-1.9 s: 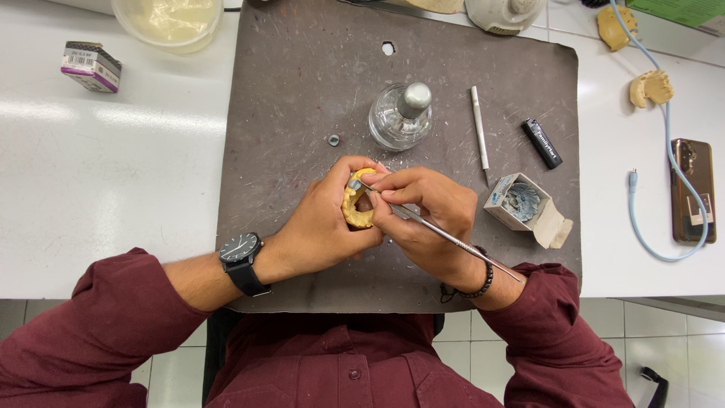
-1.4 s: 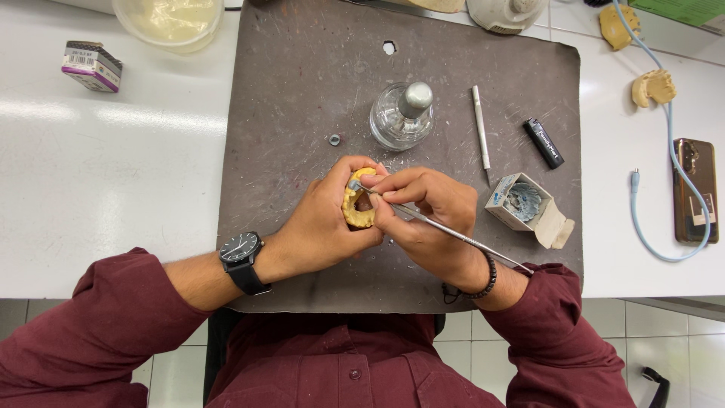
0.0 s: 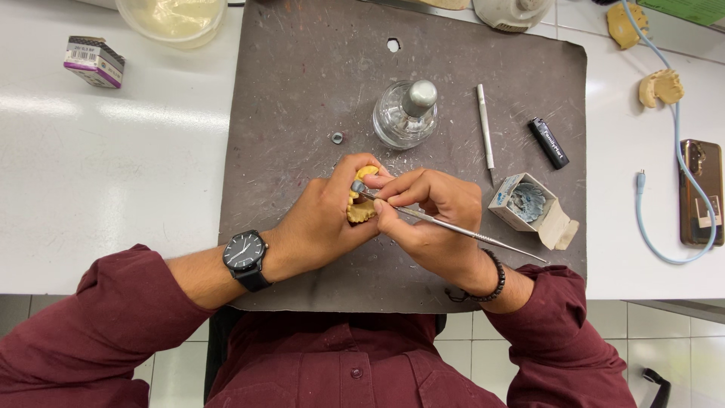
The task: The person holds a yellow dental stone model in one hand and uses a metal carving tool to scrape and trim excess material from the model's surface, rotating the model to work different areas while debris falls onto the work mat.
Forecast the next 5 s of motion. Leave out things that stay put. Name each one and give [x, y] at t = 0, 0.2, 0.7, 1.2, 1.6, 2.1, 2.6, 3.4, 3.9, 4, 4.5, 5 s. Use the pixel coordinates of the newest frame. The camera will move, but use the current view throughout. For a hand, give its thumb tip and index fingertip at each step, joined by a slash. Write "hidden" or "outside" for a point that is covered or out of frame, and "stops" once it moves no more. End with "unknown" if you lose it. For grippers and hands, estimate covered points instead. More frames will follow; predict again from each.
long metal carving tool: [453, 228] [453, 229] [450, 234] [449, 235] [450, 234] [453, 232] [450, 232] [496, 190] [468, 226] [465, 233] [453, 242] [457, 241]
left hand: [386, 214]/[377, 165] [388, 216]/[376, 165] [388, 217]/[377, 169] [388, 218]/[376, 168] [388, 221]/[377, 169] [389, 221]/[378, 169] [387, 222]/[376, 169] [373, 230]/[387, 199] [386, 241]/[386, 181] [382, 235]/[384, 175] [387, 230]/[382, 173] [385, 229]/[382, 176]
right hand: [377, 203]/[396, 206] [379, 198]/[394, 202] [380, 197]/[397, 201] [378, 196]/[396, 200] [379, 197]/[398, 202] [381, 198]/[397, 202] [379, 197]/[399, 200] [425, 168]/[443, 173] [393, 198]/[404, 191] [389, 200]/[404, 200] [380, 210]/[395, 211] [382, 207]/[398, 210]

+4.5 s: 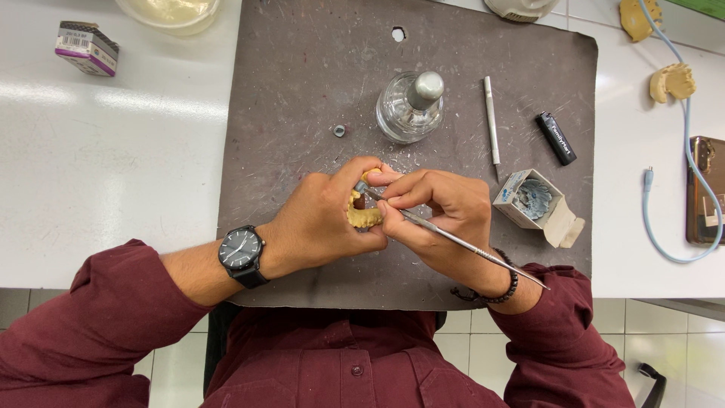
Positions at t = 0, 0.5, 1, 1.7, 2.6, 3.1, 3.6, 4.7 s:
long metal carving tool: [457, 239] [460, 238] [453, 248] [514, 218] [502, 214] [472, 210] [468, 236] [465, 250]
left hand: [389, 226]/[385, 168] [387, 225]/[385, 171] [389, 233]/[386, 174] [376, 256]/[393, 208] [384, 244]/[396, 169] [379, 236]/[398, 162] [373, 227]/[388, 169] [371, 230]/[382, 177]
right hand: [382, 205]/[398, 207] [385, 202]/[401, 205] [377, 208]/[397, 210] [440, 171]/[454, 164] [444, 172]/[436, 177] [411, 182]/[413, 165] [396, 199]/[414, 196] [394, 206]/[410, 206]

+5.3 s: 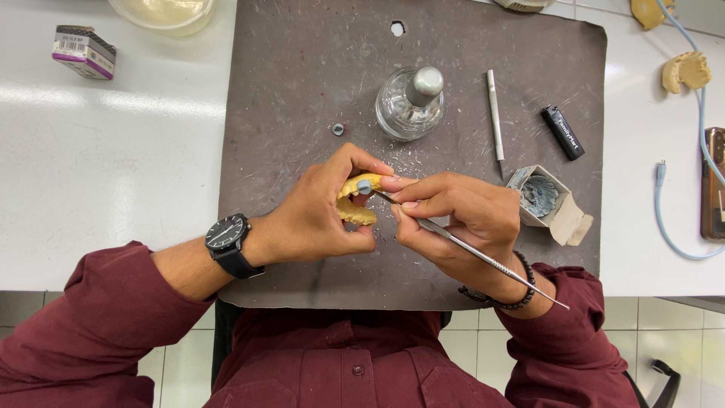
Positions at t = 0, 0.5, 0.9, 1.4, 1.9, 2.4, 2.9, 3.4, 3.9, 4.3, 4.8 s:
yellow dental stone model with blue wax tooth: [357, 198] [358, 199] [357, 201] [360, 196] [360, 196] [364, 191] [364, 181] stops
long metal carving tool: [470, 248] [468, 243] [480, 250] [473, 246] [471, 242] [495, 231] [475, 218] [474, 226] [469, 224] stops
left hand: [373, 231]/[383, 173] [375, 230]/[385, 172] [374, 243]/[388, 180] [376, 226]/[378, 163] [374, 232]/[379, 167] [373, 228]/[385, 167] [361, 198]/[373, 154] [360, 191]/[375, 153] [358, 195]/[373, 154] [357, 196]/[372, 154] [356, 188]/[374, 156]
right hand: [394, 210]/[410, 208] [395, 204]/[411, 201] [402, 213]/[419, 211] [399, 206]/[415, 202] [405, 200]/[422, 194] [429, 188]/[450, 184] [406, 188]/[413, 175] [397, 190]/[415, 196] [395, 187]/[409, 193] [394, 189]/[409, 194] [390, 193]/[404, 198]

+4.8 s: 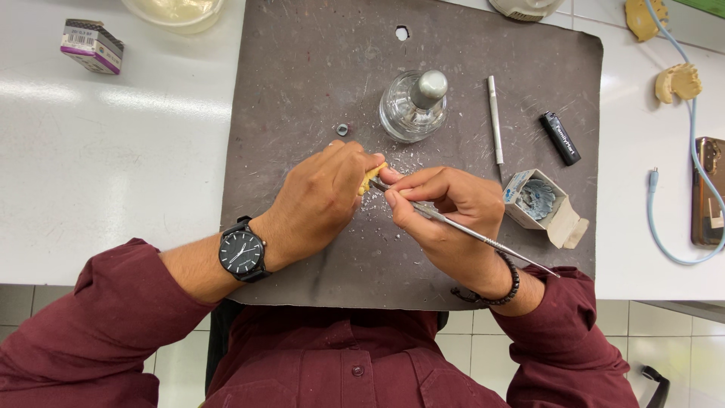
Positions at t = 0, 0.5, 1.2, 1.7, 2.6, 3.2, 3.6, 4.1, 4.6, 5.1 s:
yellow dental stone model with blue wax tooth: [368, 179] [369, 179] [368, 180] [368, 178] [367, 183] [365, 184] [366, 184] [369, 200] [370, 200] [367, 190]
long metal carving tool: [464, 228] [464, 231] [463, 230] [463, 229] [463, 230] [464, 230] [464, 228] [513, 213] [547, 218] [492, 207]
left hand: [357, 189]/[376, 157] [359, 196]/[376, 157] [361, 198]/[375, 157] [361, 196]/[374, 157] [364, 201]/[376, 160] [370, 207]/[375, 163] [369, 206]/[375, 161] [380, 239]/[391, 180] [380, 244]/[391, 180] [380, 234]/[389, 168]
right hand: [392, 193]/[406, 199] [391, 195]/[406, 199] [391, 196]/[405, 197] [390, 194]/[404, 195] [391, 195]/[404, 198] [391, 195]/[406, 196] [389, 194]/[404, 196] [438, 172]/[454, 169] [495, 178]/[447, 150] [424, 178]/[430, 165]

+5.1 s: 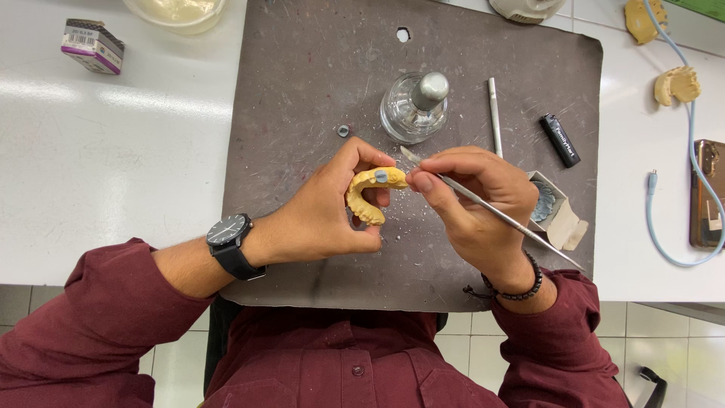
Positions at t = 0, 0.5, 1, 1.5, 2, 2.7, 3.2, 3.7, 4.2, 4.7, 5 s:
long metal carving tool: [493, 209] [486, 217] [474, 221] [471, 230] [466, 228] [467, 228] [467, 231] [473, 233] [467, 235] [469, 240] [470, 234]
left hand: [380, 235]/[390, 169] [378, 208]/[390, 156] [368, 205]/[382, 152] [370, 196]/[381, 158] [370, 196]/[377, 159] [371, 200]/[375, 160] [371, 202]/[372, 157] [372, 202]/[373, 160] [375, 201]/[373, 160] [374, 199]/[373, 164] [388, 210]/[368, 159]
right hand: [425, 179]/[430, 167] [407, 187]/[420, 180] [401, 191]/[412, 179] [398, 195]/[418, 200] [393, 195]/[412, 198] [392, 195]/[409, 196] [394, 194]/[415, 198] [397, 195]/[419, 201] [393, 197]/[413, 203] [393, 198]/[414, 207] [397, 204]/[418, 209]

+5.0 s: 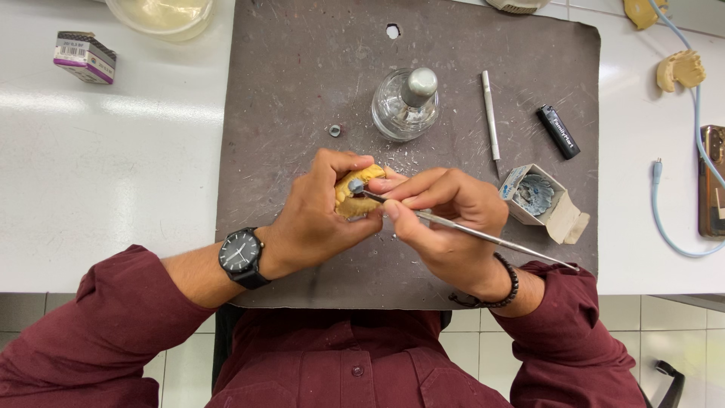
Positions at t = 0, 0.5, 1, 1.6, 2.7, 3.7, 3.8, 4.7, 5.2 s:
yellow dental stone model with blue wax tooth: [357, 193] [368, 191] [355, 191] [355, 187] [355, 184] [354, 187] [354, 186] [355, 209] [356, 205]
long metal carving tool: [467, 230] [487, 226] [460, 225] [458, 226] [452, 232] [454, 234] [452, 236] [526, 197] [529, 213]
left hand: [385, 208]/[361, 158] [390, 220]/[387, 145] [376, 199]/[354, 171] [364, 197]/[356, 167] [358, 196]/[355, 162] [370, 203]/[352, 162] [372, 203]/[353, 161] [376, 238]/[372, 182] [375, 239]/[371, 177]
right hand: [392, 203]/[413, 207] [409, 190]/[429, 192] [381, 214]/[397, 214] [381, 210]/[401, 212] [376, 211]/[395, 214] [378, 210]/[397, 212] [374, 213]/[395, 213] [460, 156]/[449, 139] [528, 175]/[433, 170]

